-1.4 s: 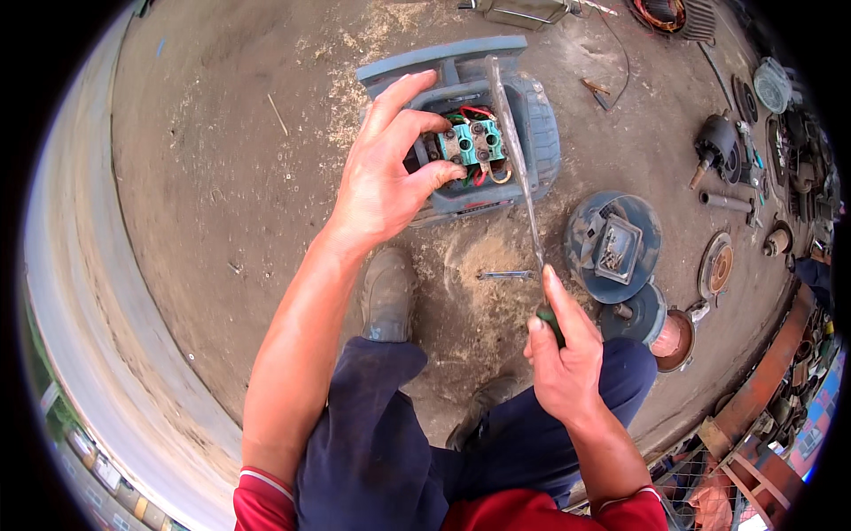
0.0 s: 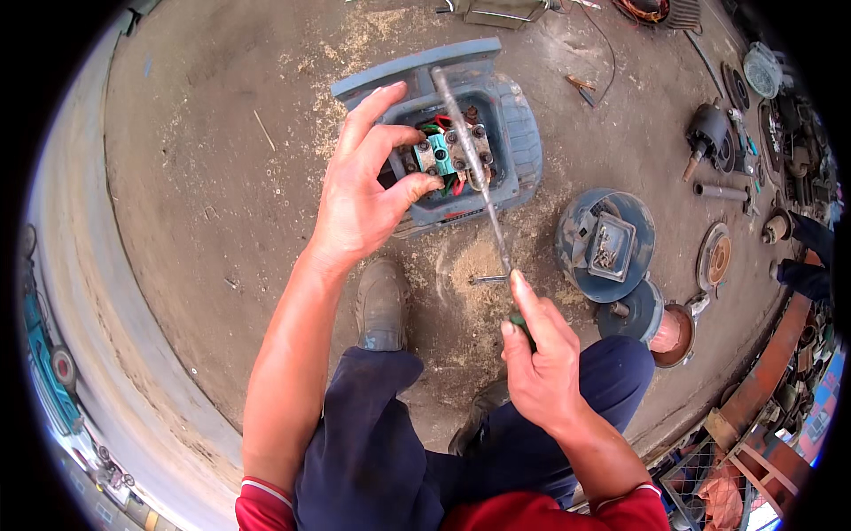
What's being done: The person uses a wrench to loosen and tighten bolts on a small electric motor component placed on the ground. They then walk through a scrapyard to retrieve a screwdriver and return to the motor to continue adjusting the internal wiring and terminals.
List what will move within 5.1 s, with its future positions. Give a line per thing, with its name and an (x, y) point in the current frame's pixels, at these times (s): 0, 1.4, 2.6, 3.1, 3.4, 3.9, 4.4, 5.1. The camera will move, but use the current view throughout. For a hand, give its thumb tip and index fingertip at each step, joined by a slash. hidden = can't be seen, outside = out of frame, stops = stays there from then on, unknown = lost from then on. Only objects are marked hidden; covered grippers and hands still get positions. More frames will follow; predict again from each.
long green-handled screwdriver: (488, 210) (477, 213) (481, 259) (470, 214) (470, 221) (475, 229) (469, 259) (452, 272)
left hand: (433, 182)/(419, 138) (425, 187)/(418, 141) (416, 184)/(406, 145) (406, 163)/(388, 120) (395, 154)/(384, 115) (373, 160)/(387, 117) (382, 159)/(387, 115) (373, 157)/(363, 106)
right hand: (512, 333)/(519, 278) (504, 331)/(506, 279) (502, 372)/(507, 326) (483, 337)/(490, 286) (490, 347)/(493, 294) (496, 348)/(499, 300) (493, 368)/(495, 325) (496, 379)/(497, 337)

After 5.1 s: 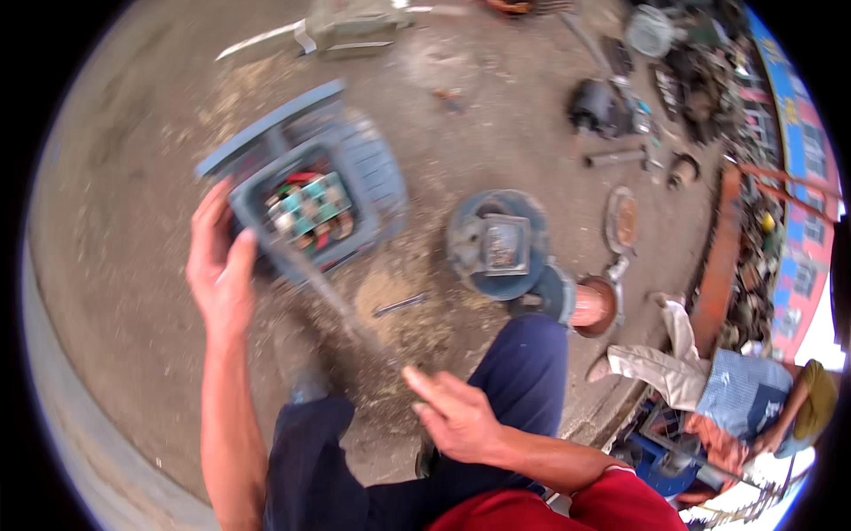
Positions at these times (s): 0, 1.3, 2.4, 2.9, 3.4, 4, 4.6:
long green-handled screwdriver: (348, 319) (368, 284) (349, 298) (340, 300) (349, 289) (337, 272) (364, 304)
left hand: (248, 232)/(230, 184) (265, 230)/(243, 190) (252, 235)/(243, 197) (255, 237)/(243, 192) stops
right hand: (423, 405)/(407, 367) (410, 386)/(399, 344) (399, 401)/(387, 359) (404, 403)/(387, 359) (407, 387)/(393, 345) (394, 394)/(386, 347) (413, 402)/(404, 363)

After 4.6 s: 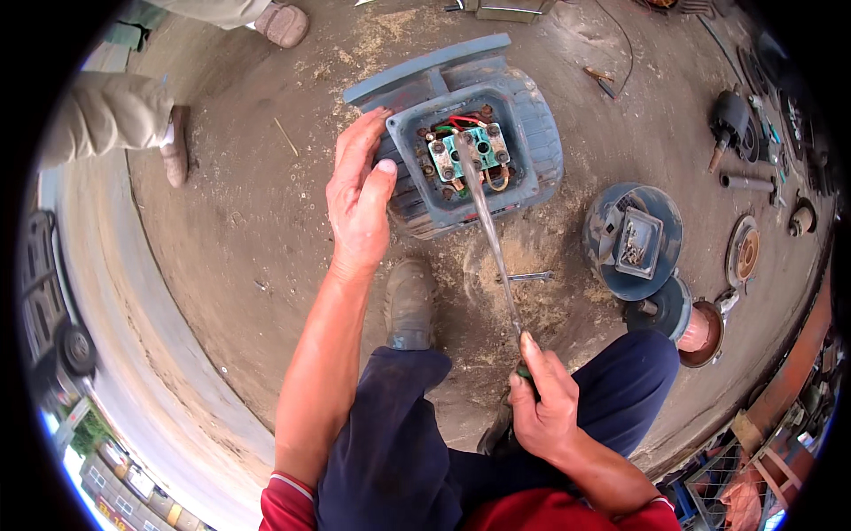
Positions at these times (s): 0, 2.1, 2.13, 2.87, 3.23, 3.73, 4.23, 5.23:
long green-handled screwdriver: (499, 260) (481, 268) (480, 265) (437, 304) (485, 273) (492, 215) (474, 260) (492, 248)
left hand: (389, 164)/(388, 117) (381, 166)/(394, 122) (382, 166)/(395, 121) (373, 160)/(385, 116) (373, 159)/(383, 116) (450, 162)/(407, 115) (445, 159)/(400, 117) (442, 153)/(397, 108)
right hand: (515, 373)/(523, 330) (490, 382)/(497, 335) (489, 377)/(497, 329) (453, 397)/(462, 349) (475, 387)/(488, 341) (500, 344)/(512, 293) (485, 376)/(496, 321) (513, 351)/(520, 304)

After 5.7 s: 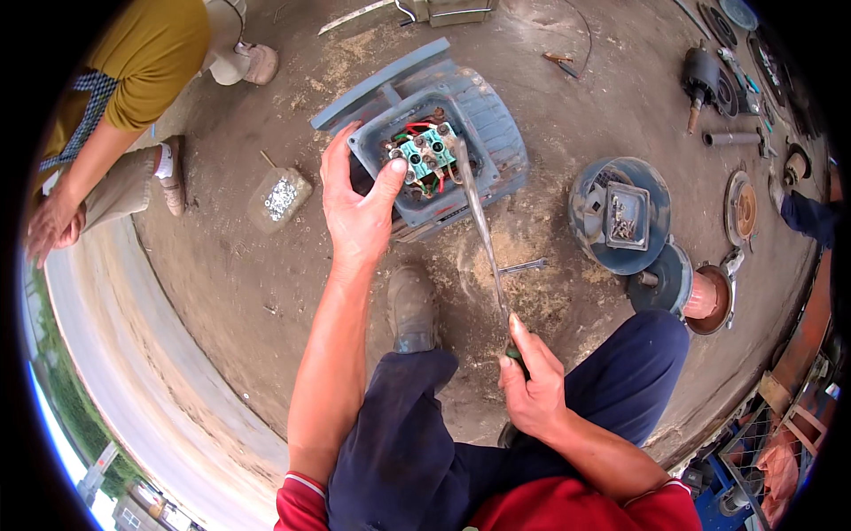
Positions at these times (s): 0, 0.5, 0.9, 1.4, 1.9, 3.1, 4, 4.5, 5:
long green-handled screwdriver: (489, 255) (532, 220) (547, 251) (539, 257) (538, 261) (495, 201) (533, 277) stops
clear plastic tub of nuts and washers: (279, 199) (279, 199) (279, 199) (279, 199) (279, 199) (279, 199) (279, 199) (338, 211) (350, 227)
left hand: (405, 161)/(361, 128) (405, 165)/(358, 129) (410, 180)/(416, 162) (410, 170)/(421, 152) (401, 151)/(410, 139) (434, 161)/(420, 135) (325, 190)/(318, 169) (360, 240)/(359, 243) (367, 246)/(363, 229)
right hand: (499, 355)/(504, 310) (536, 335)/(546, 288) (539, 345)/(554, 304) (536, 351)/(548, 311) (535, 354)/(546, 314) (538, 308)/(533, 257) (530, 346)/(530, 319) (520, 357)/(517, 334) (511, 356)/(506, 330)

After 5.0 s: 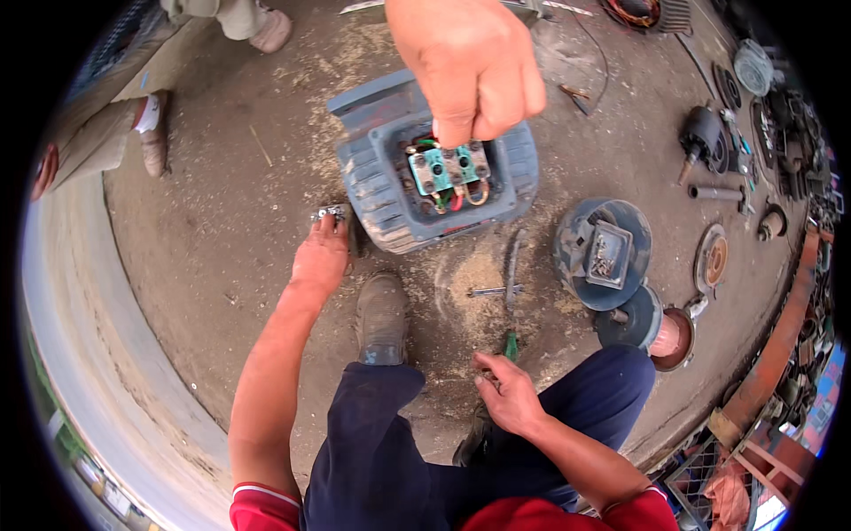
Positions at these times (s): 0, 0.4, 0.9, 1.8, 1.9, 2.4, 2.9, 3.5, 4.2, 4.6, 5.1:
handful of nuts and washers: hidden hidden hidden (317, 263) (320, 271) (335, 285) (336, 284) (339, 285) (335, 282) (345, 282) (347, 283)
small metal nut: hidden hidden hidden hidden hidden hidden (519, 193) (498, 169) (486, 165) (492, 169) (492, 170)
left hand: (343, 245)/(342, 226) (335, 240)/(334, 236) (332, 232)/(335, 235) (292, 247)/(312, 247) (294, 254)/(313, 255) (306, 266)/(327, 267) (311, 260)/(328, 266) (314, 259)/(330, 264) (313, 259)/(329, 266) (325, 258)/(342, 262) (328, 257)/(345, 263)
right hand: (482, 379)/(479, 353) (482, 384)/(479, 358) (460, 296)/(455, 257) (383, 312)/(373, 292) (371, 305)/(361, 289) (353, 294)/(351, 279) (505, 206)/(516, 194) (501, 178)/(505, 167) (502, 177)/(493, 164) (506, 180)/(496, 165) (514, 184)/(498, 165)

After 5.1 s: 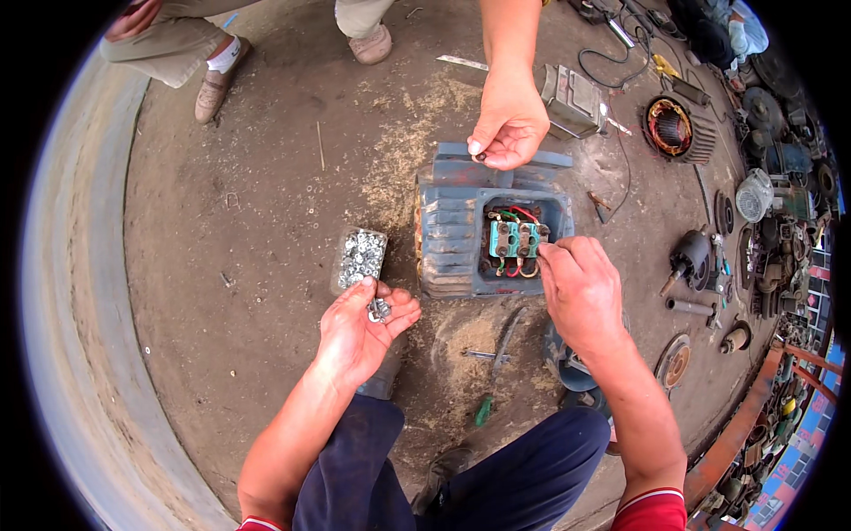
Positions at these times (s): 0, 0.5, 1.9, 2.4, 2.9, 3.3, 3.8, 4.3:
left hand: (366, 280)/(382, 290) (367, 279)/(383, 292) (366, 280)/(382, 293) (399, 238)/(415, 255) (415, 247)/(431, 257) (418, 264)/(433, 273) (462, 177)/(477, 185) (476, 156)/(490, 163)
right hand: (551, 266)/(546, 249) (551, 274)/(540, 254) (539, 256)/(557, 264) (536, 260)/(552, 263) (540, 261)/(553, 260) (547, 262)/(557, 268) stops

